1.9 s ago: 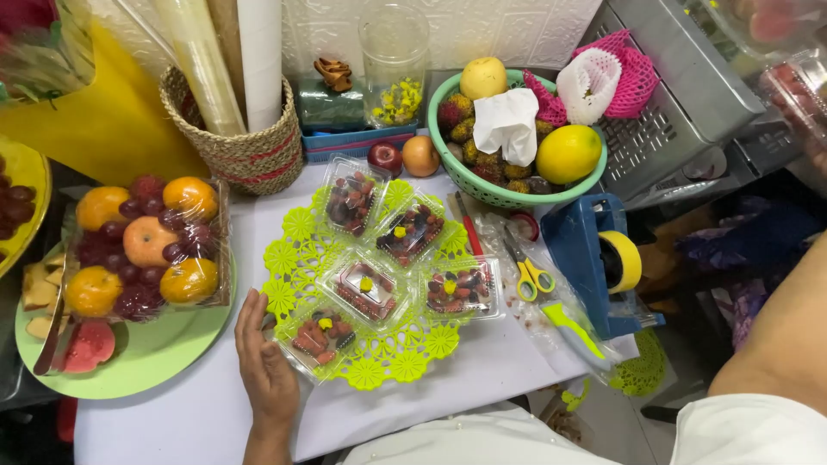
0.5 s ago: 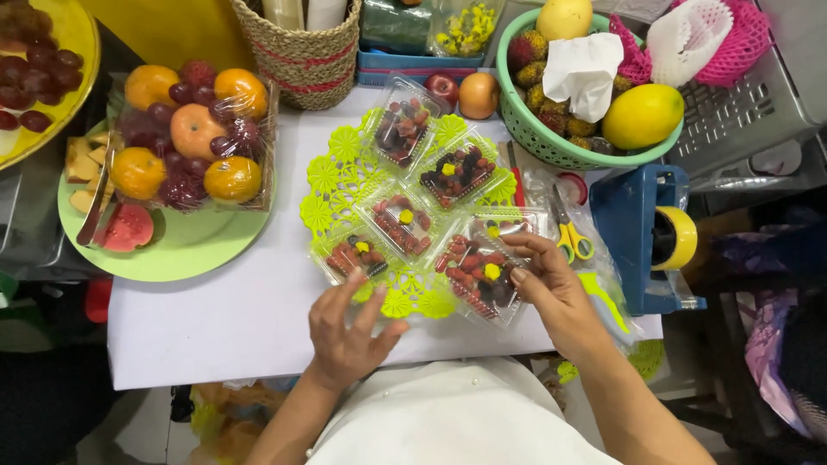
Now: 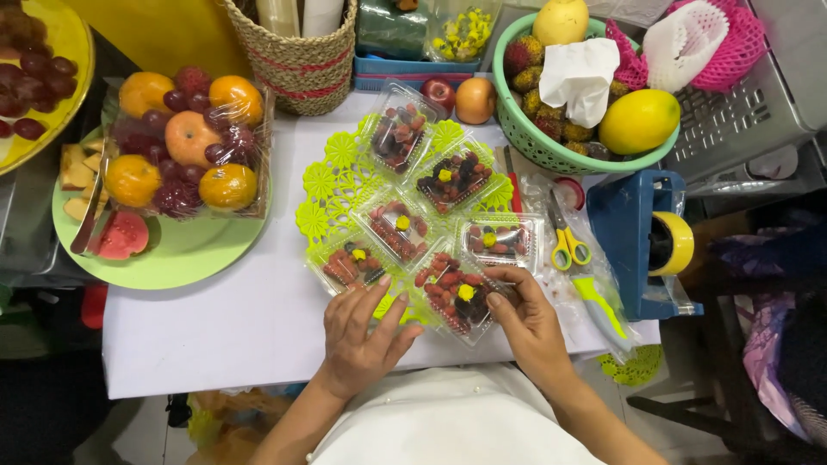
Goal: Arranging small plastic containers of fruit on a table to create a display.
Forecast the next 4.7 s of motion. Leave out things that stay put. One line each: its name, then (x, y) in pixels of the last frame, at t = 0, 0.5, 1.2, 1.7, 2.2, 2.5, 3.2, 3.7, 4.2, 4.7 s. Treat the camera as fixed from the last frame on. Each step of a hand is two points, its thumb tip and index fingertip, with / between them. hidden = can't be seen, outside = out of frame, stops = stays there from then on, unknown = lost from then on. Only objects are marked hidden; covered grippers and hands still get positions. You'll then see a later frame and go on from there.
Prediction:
clear berry clamshell with yellow flower: (456, 292) (448, 292) (452, 279) (461, 301) (446, 307) (443, 300) stops
left hand: (421, 329)/(406, 299) (423, 326)/(400, 292) (376, 305)/(334, 257) (375, 320)/(321, 247) (380, 317)/(331, 252) (384, 318)/(337, 253) (374, 323)/(322, 250) (343, 332)/(311, 238) (317, 275)/(325, 218) (357, 226)/(363, 209)
right hand: (494, 296)/(489, 274) (470, 339)/(476, 275) (468, 332)/(475, 276) (485, 346)/(480, 288) (470, 351)/(459, 292) (465, 344)/(457, 288) (480, 343)/(473, 282) (461, 198)/(453, 161) (398, 109)/(399, 67) (414, 110)/(421, 83)

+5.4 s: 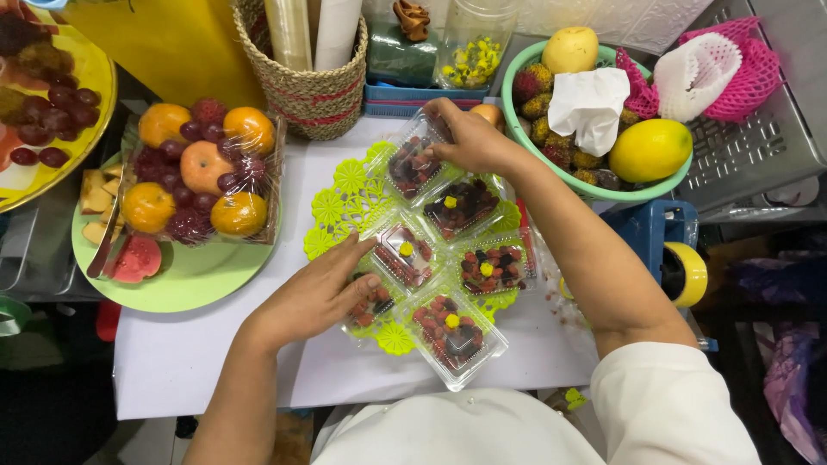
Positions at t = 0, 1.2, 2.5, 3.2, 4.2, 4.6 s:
clear berry clamshell with yellow flower: hidden hidden hidden hidden outside (645, 136)
left hand: (383, 271)/(376, 239) (298, 316)/(291, 266) (292, 331)/(286, 295) (292, 326)/(290, 292) (280, 339)/(265, 303) (376, 289)/(399, 244)
right hand: (427, 152)/(426, 115) outside outside (815, 25)/outside outside (707, 194)/(724, 170)

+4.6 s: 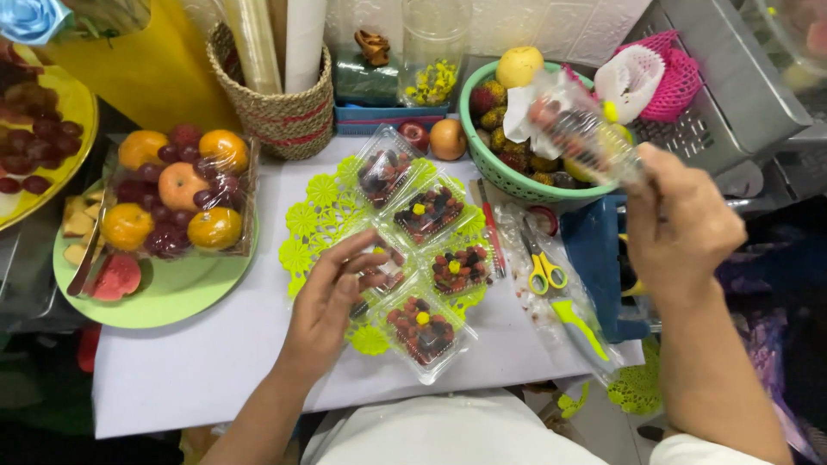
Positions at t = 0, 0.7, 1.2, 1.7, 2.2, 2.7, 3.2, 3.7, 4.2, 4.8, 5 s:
clear berry clamshell with yellow flower: (461, 269) (461, 269) (461, 269) (461, 269) (473, 267) (477, 265) (474, 259) (464, 262) stops
clear berry clamshell with yellow flower: (581, 129) (292, 199) (295, 205) (294, 215) (308, 219) (322, 218) (315, 221) (311, 218) stops
left hand: (346, 277)/(369, 238) (289, 221)/(258, 182) (296, 226)/(262, 189) (295, 229)/(252, 195) (302, 235)/(264, 206) (307, 233)/(279, 195) (312, 239)/(255, 195) (356, 357)/(296, 289) (335, 345)/(298, 290) (277, 243)/(277, 229) (273, 218)/(277, 207)
right hand: (635, 173)/(647, 151) (395, 244)/(379, 213) (511, 236)/(506, 217) (516, 242)/(509, 229) (497, 245)/(487, 233) (519, 266)/(509, 236) (516, 255)/(519, 223) (471, 387)/(483, 312) (446, 375)/(446, 315) (542, 288)/(529, 263) (531, 279)/(517, 254)

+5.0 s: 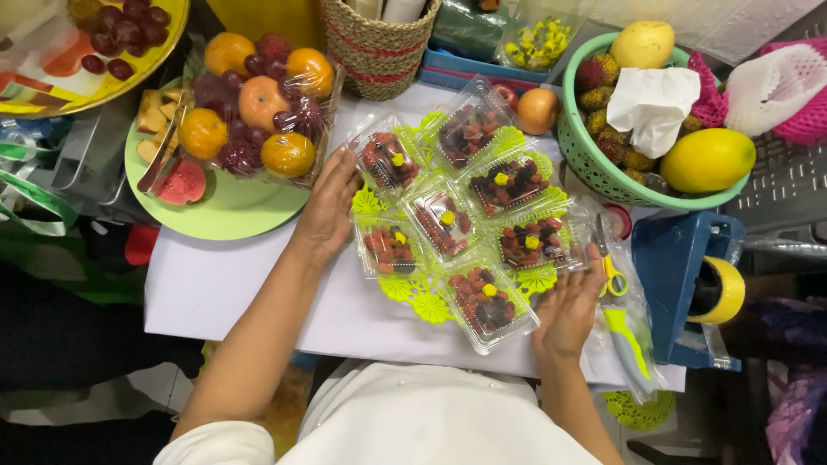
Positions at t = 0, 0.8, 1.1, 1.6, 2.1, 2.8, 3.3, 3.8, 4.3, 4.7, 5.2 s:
lime green lace-pattern tray: (459, 216) (472, 211) (477, 206) (480, 208) (480, 208) (468, 206) (468, 197) (461, 201) stops
clear berry clamshell without flower: (470, 127) (467, 121) (469, 119) (468, 121) (458, 119) (486, 122) (511, 127) (518, 134) (535, 153) stops
clear berry clamshell with yellow flower: (509, 182) (517, 171) (522, 170) (520, 168) (515, 160) (523, 182) (532, 195) (526, 204) (529, 223) stops
clear berry clamshell with yellow flower: (443, 222) (459, 216) (464, 214) (465, 215) (466, 214) (455, 212) (454, 204) (449, 206) (451, 201) stops
clear berry clamshell with yellow flower: (536, 242) (553, 223) (556, 221) (557, 219) (556, 206) (544, 243) (532, 258) (522, 270) (505, 282) (500, 282) (498, 283)
clear berry clamshell with yellow flower: (388, 249) (408, 257) (412, 257) (415, 259) (418, 260) (387, 229) (385, 201) (381, 197) (388, 170) stops
clear berry clamshell with yellow flower: (486, 302) (513, 292) (515, 291) (519, 291) (525, 278) (477, 291) (452, 283) (436, 285) (412, 268) (407, 266) (406, 266)
clear berry clamshell with yellow flower: (388, 158) (399, 164) (403, 161) (403, 164) (397, 165) (413, 138) (436, 124) (439, 124) (465, 120) stops
left hand: (354, 149)/(352, 140) (364, 166)/(374, 157) (365, 167)/(355, 143) (371, 173)/(373, 156) (352, 179)/(374, 161) (323, 183)/(358, 170) (332, 153)/(376, 150) (350, 225)/(360, 203) (361, 226)/(363, 203) (350, 313)/(339, 218) (405, 302)/(362, 237)
right hand: (608, 276)/(592, 246) (602, 218)/(587, 217) (620, 237)/(591, 199) (617, 227)/(586, 185) (633, 214)/(562, 175) (631, 271)/(577, 240) (567, 244)/(559, 239) (553, 262)/(556, 240) (534, 289)/(549, 256) (556, 286)/(569, 256) (583, 260)/(573, 235)

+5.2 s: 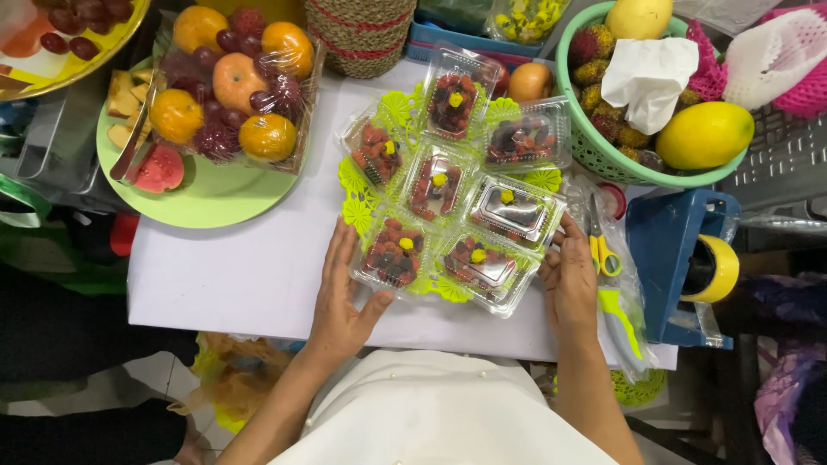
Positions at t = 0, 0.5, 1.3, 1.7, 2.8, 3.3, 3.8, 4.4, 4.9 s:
lime green lace-pattern tray: (450, 189) (450, 188) (449, 197) (451, 216) (207, 229) outside outside outside hidden
clear berry clamshell without flower: (525, 136) (528, 146) (527, 151) (537, 177) (319, 106) (17, 36) outside hidden hidden
clear berry clamshell with yellow flower: (513, 211) (509, 218) (507, 221) (507, 246) (313, 228) (99, 163) (13, 98) outside hidden
clear berry clamshell with yellow flower: (435, 185) (435, 184) (431, 187) (433, 202) (208, 201) outside outside outside hidden
clear berry clamshell with yellow flower: (486, 269) (475, 272) (471, 274) (461, 293) (266, 321) (92, 271) (21, 202) outside hidden
clear berry clamshell with yellow flower: (375, 151) (375, 147) (375, 147) (382, 154) (83, 166) outside hidden hidden hidden
clear berry clamshell with yellow flower: (393, 253) (383, 249) (382, 248) (372, 257) (102, 325) outside outside hidden hidden
clear berry clamshell with yellow flower: (454, 98) (461, 100) (462, 102) (475, 123) (203, 61) outside outside hidden hidden
left hand: (390, 291)/(345, 225) (373, 292)/(330, 216) (410, 288)/(395, 246) (393, 294)/(390, 259) (171, 366)/(150, 333) (24, 359)/outside outside outside unknown
right hand: (572, 243)/(563, 218) (581, 228)/(565, 216) (545, 212)/(533, 201) (550, 247)/(541, 212) (530, 247)/(515, 223) stops

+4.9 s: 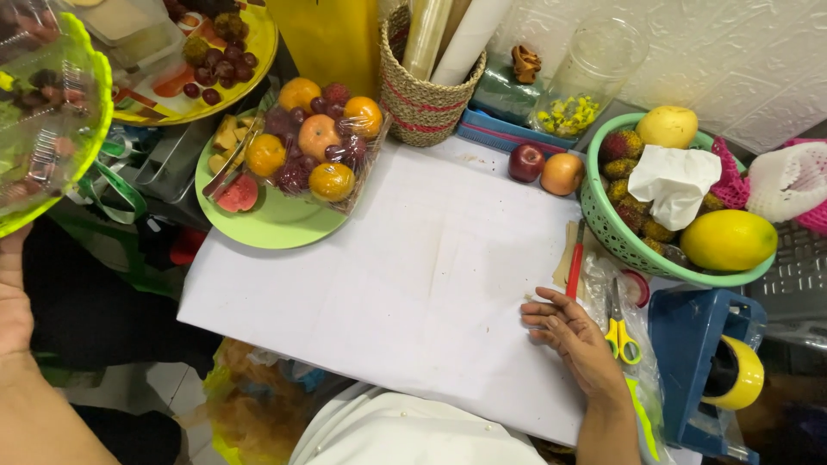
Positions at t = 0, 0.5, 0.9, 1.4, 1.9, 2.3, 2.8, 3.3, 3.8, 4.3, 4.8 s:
translucent lidded tub with pale fruit slices: (127, 26) (127, 26) (113, 4) outside outside outside outside outside outside hidden hidden
right hand: (548, 319)/(537, 293) (548, 319)/(537, 294) (547, 319)/(538, 293) (549, 313)/(539, 288) (546, 314)/(536, 288) (545, 315)/(536, 289) (543, 316)/(535, 290) (544, 320)/(535, 294) (544, 318)/(535, 292) (538, 315)/(533, 290) (520, 329)/(517, 301)

